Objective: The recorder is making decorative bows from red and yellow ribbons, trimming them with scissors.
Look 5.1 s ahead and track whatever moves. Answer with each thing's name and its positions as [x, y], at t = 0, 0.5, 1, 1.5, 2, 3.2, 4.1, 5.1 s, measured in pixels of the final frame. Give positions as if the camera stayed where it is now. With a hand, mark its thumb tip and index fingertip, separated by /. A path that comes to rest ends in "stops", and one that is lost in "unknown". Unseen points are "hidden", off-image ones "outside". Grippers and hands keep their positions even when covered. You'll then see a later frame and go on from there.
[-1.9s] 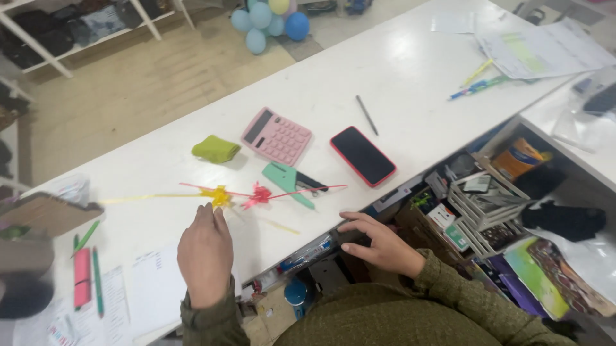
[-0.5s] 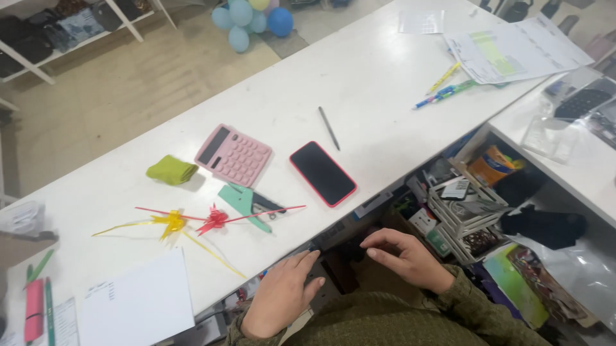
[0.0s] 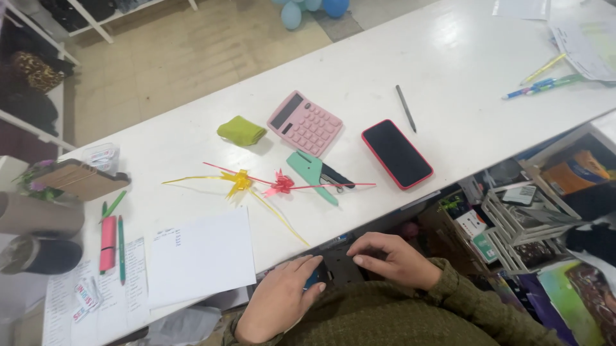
yellow ribbon bow: [240, 181] [240, 181] [240, 181] [240, 181] [240, 181] [240, 181] [250, 172] [321, 267]
blue-handled scissors: hidden hidden hidden hidden [569, 163] [419, 218] [368, 251] [351, 234]
left hand: [320, 288]/[318, 257] [391, 264]/[400, 258] [494, 229]/[493, 228] [545, 200]/[544, 183] [538, 185]/[560, 169] [420, 235]/[408, 209] [249, 177]/[250, 171] [319, 250]/[311, 233]
right hand: [359, 261]/[351, 256] [423, 231]/[418, 224] [578, 189]/[592, 177] [568, 170]/[567, 160] [580, 183]/[581, 168] [420, 227]/[400, 195] [366, 241]/[348, 230] [337, 240]/[352, 245]

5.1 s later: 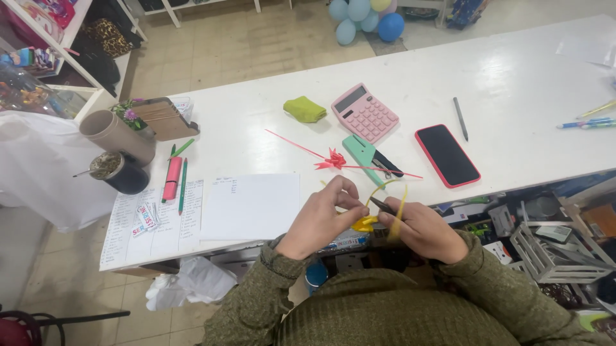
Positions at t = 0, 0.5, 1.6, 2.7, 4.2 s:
yellow ribbon bow: [365, 224] [367, 223] [371, 219] [374, 216] [337, 191]
blue-handled scissors: [390, 210] [381, 214] [393, 224] [399, 243] [390, 262]
left hand: [363, 213]/[356, 199] [368, 218]/[354, 219] [377, 232]/[376, 229] [376, 222]/[377, 216] [339, 194]/[337, 192]
right hand: [377, 212]/[387, 223] [384, 204]/[392, 232] [383, 228]/[385, 234] [392, 232]/[408, 259] [388, 285]/[413, 283]

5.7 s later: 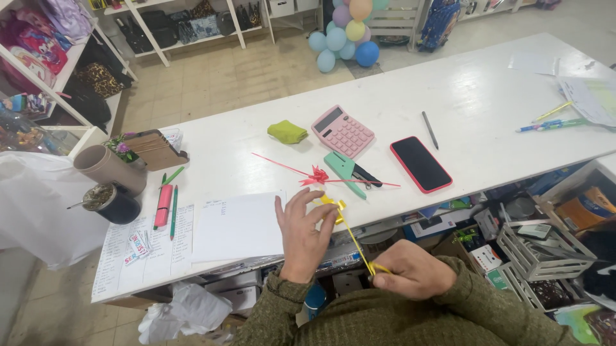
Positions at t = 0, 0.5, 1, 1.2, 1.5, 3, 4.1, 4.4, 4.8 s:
yellow ribbon bow: [334, 208] [306, 197] [345, 211] [352, 216] [356, 213] [359, 219] [321, 199] [300, 205] [338, 226]
blue-handled scissors: [375, 276] [406, 309] [380, 261] [382, 252] [388, 240] [378, 226] [405, 255] [389, 244] [367, 230]
left hand: [339, 213]/[336, 211] [308, 198]/[308, 198] [337, 222]/[338, 209] [342, 225]/[340, 215] [342, 221]/[341, 215] [366, 235]/[367, 230] [325, 206]/[324, 205] [303, 210]/[302, 208] [345, 232]/[348, 229]
right hand: [375, 281]/[399, 284] [404, 317]/[422, 311] [375, 219]/[361, 255] [380, 207]/[368, 242] [389, 205]/[377, 239] [373, 229]/[373, 230] [409, 261]/[423, 285] [408, 263]/[420, 284] [349, 231]/[376, 239]

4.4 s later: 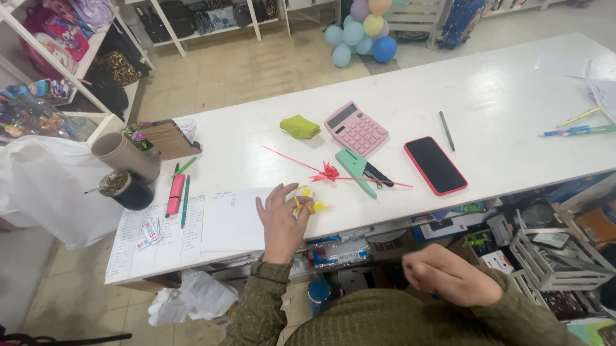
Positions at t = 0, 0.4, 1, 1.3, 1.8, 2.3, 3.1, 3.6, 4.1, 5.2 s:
yellow ribbon bow: [308, 201] [345, 226] [300, 203] [324, 215] [320, 199] [303, 189] stops
red ribbon bow: [329, 173] [329, 173] [329, 173] [329, 173] [329, 173] [332, 168] [373, 201] [382, 226] [377, 238] [358, 209]
blue-handled scissors: [396, 244] [374, 228] [407, 306] [378, 241] [371, 230] [373, 227] [408, 199] [402, 204] [388, 219] [410, 225]
left hand: [311, 205]/[310, 203] [352, 230]/[355, 227] [303, 202]/[305, 201] [329, 215]/[330, 212] [318, 203]/[319, 201] [343, 177]/[345, 176] [380, 186]/[389, 184] [388, 227]/[394, 210] [381, 227]/[374, 212] [362, 204]/[352, 196]
right hand: [414, 265]/[426, 286] [356, 229]/[383, 239] [406, 320]/[423, 307] [360, 247]/[380, 256] [357, 229]/[379, 244] [361, 228]/[381, 239] [410, 197]/[413, 222] [398, 194]/[409, 220] [382, 214]/[400, 236] [402, 227]/[415, 243]

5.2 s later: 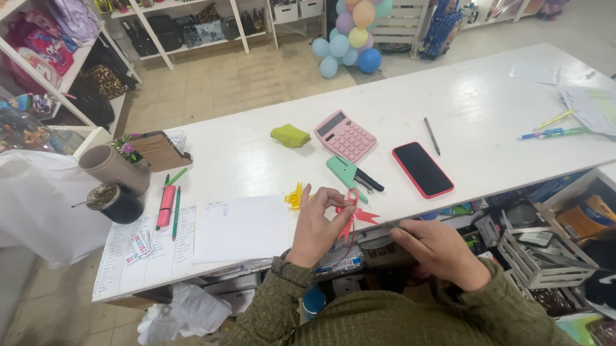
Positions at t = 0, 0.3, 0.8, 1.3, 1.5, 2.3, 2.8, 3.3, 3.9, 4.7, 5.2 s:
red ribbon bow: [351, 213] [368, 231] [352, 209] [340, 192] [348, 195] [368, 201] [360, 211] [369, 224] [365, 230] [337, 207] [344, 213]
blue-handled scissors: [402, 229] [393, 224] [393, 261] [392, 277] [381, 256] [382, 210] [381, 206] [391, 217] [387, 225] [404, 255] [390, 237]
left hand: [355, 209]/[345, 202] [376, 222]/[367, 217] [353, 204]/[341, 204] [336, 193]/[322, 179] [346, 197]/[333, 187] [370, 217]/[373, 209] [370, 213]/[368, 209] [375, 223]/[375, 220] [380, 231]/[377, 228] [339, 208]/[338, 210] [349, 211]/[347, 211]
right hand: [395, 231]/[408, 247] [379, 222]/[402, 242] [389, 259]/[410, 274] [362, 250]/[359, 275] [370, 213]/[360, 250] [375, 206]/[387, 232] [380, 204]/[389, 230] [386, 220]/[393, 235] [378, 231]/[397, 232] [406, 258]/[426, 278] [372, 239]/[394, 249]

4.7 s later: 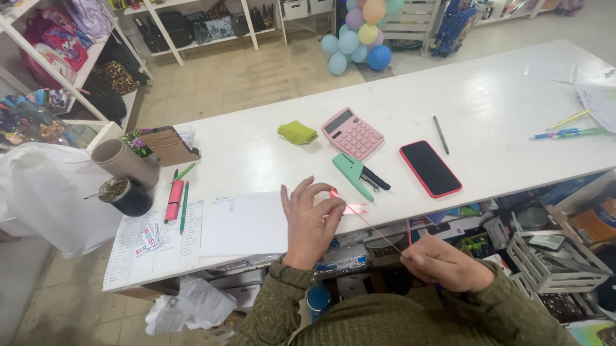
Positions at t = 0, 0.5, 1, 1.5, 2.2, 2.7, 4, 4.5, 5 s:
red ribbon bow: [343, 205] [350, 211] [368, 220] [293, 185] [326, 187] [341, 188] hidden hidden hidden
blue-handled scissors: [409, 254] [396, 236] [388, 229] [369, 217] [348, 204] [370, 197] hidden hidden hidden
left hand: [345, 207]/[344, 208] [355, 209]/[353, 209] [373, 226]/[373, 225] [293, 186]/[290, 184] [319, 194]/[318, 179] [510, 227]/[521, 210] outside outside outside
right hand: [411, 257]/[431, 278] [377, 238]/[399, 249] [375, 224]/[393, 243] [393, 270]/[408, 277] [351, 188]/[338, 167] [499, 248]/[491, 239] outside outside outside

